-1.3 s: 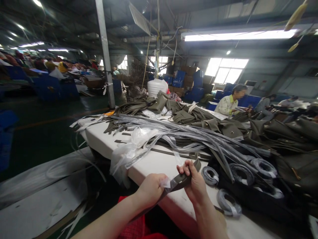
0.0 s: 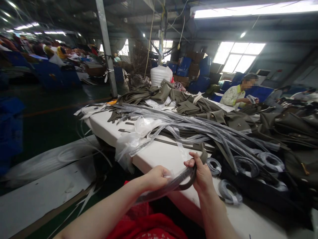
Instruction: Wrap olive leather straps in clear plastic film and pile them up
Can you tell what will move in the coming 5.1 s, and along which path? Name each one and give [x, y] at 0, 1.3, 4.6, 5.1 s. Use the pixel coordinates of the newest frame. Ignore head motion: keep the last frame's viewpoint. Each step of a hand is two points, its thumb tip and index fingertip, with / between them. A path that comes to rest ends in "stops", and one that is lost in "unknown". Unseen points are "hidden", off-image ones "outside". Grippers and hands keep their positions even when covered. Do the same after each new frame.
pair of olive leather straps: [183, 177] [171, 169] hidden hidden
clear plastic film sleeve: [161, 190] [142, 190] hidden hidden
left hand: [173, 182]/[165, 185] [158, 174]/[146, 184] unknown
right hand: [196, 153]/[191, 153] [185, 156]/[181, 152] unknown

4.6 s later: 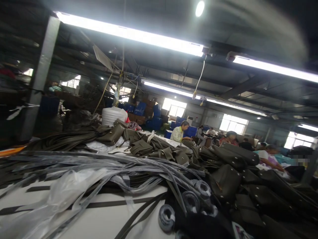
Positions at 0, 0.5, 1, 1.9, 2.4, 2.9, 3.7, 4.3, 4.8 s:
pair of olive leather straps: hidden hidden outside outside [152, 233] [173, 207] [158, 224] outside [148, 196]
clear plastic film sleeve: hidden hidden outside outside outside [155, 228] [149, 234] outside [147, 197]

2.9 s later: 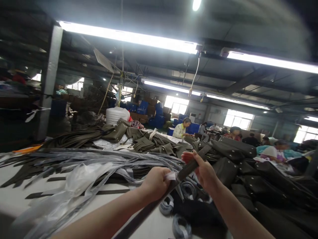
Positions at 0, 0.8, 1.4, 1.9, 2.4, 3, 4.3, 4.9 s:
pair of olive leather straps: [166, 191] [154, 204] [155, 235] [144, 184] [139, 156] [141, 161] stops
clear plastic film sleeve: [152, 207] [146, 212] [153, 238] [144, 184] [139, 156] [141, 161] stops
left hand: [169, 180]/[168, 185] [174, 172]/[175, 178] [168, 210]/[165, 212] unknown
right hand: [191, 152]/[182, 156] [196, 152]/[198, 147] [167, 198]/[160, 195] unknown

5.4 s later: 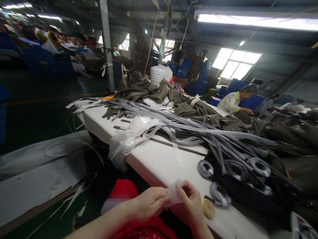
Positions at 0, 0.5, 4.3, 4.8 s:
clear plastic film sleeve: [173, 194] [165, 188] hidden [143, 180]
pair of olive leather straps: [164, 143] [164, 143] [184, 165] [198, 174]
left hand: [171, 197]/[168, 211] [165, 193]/[164, 207] unknown
right hand: [177, 187]/[178, 190] [170, 183]/[171, 186] [173, 168]/[162, 172] [167, 173]/[165, 169]

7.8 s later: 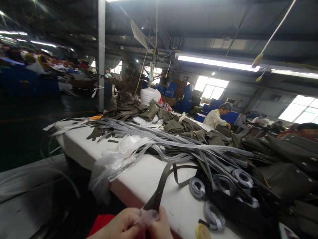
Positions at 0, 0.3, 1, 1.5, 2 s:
clear plastic film sleeve: [147, 216] outside outside outside outside
pair of olive leather straps: [163, 183] [168, 176] [188, 182] [186, 186] [166, 183]
right hand: [147, 206]/[150, 208] [151, 200]/[153, 206] [188, 194]/[169, 199] [190, 196]/[168, 203] [150, 203]/[148, 194]

